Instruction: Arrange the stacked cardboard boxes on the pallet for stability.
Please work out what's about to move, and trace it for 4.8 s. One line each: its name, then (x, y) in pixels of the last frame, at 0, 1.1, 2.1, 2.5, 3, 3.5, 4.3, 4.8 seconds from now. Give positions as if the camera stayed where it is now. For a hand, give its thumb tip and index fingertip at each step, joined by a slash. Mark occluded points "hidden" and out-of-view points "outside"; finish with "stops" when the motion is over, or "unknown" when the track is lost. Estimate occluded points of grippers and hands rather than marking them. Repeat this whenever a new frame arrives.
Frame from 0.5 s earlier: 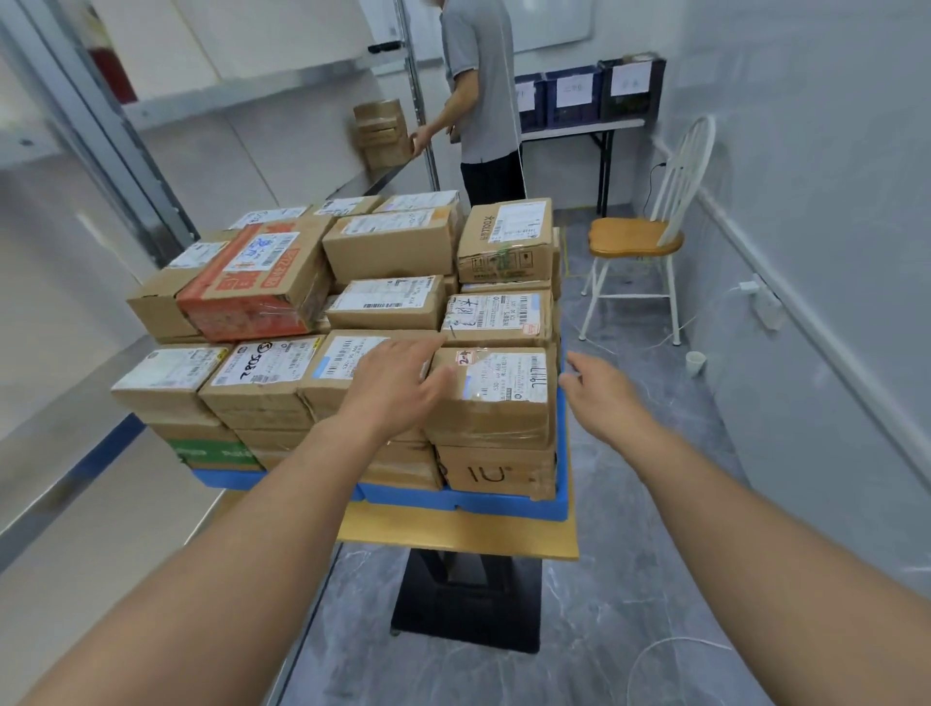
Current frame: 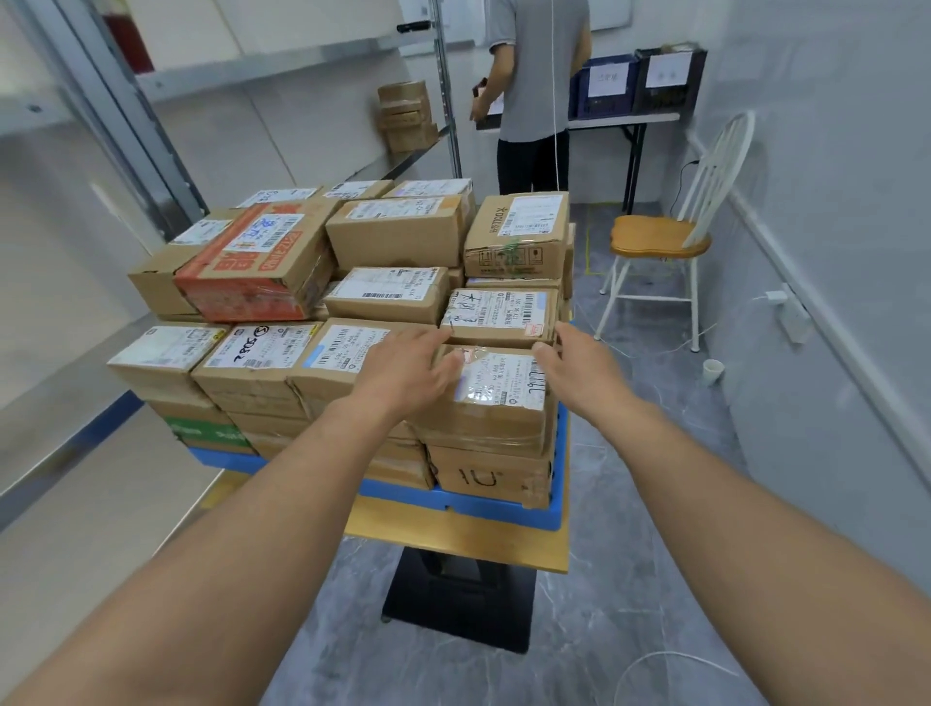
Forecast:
red and brown printed cardboard box: (262, 258) (219, 252) (245, 254) stops
brown box with white label and red-marked sticker: (492, 395) (526, 396) stops
brown box with white and blue label: (337, 364) (337, 364) (337, 364) (337, 364) (337, 364) (337, 364) (319, 374) (332, 373)
left hand: (457, 348)/(448, 322) (177, 274)/(183, 240) (144, 264)/(155, 253) (148, 262)/(165, 249) (119, 303)/(145, 308) (154, 390)/(146, 337) (241, 371)/(239, 318) (303, 379)/(316, 338)
right hand: (538, 341)/(539, 344) (246, 286)/(266, 261) (260, 259)/(285, 268) (261, 260)/(285, 270) (223, 342)/(270, 299) (232, 372)/(260, 350) (324, 381)/(351, 334) (364, 387)/(381, 328)

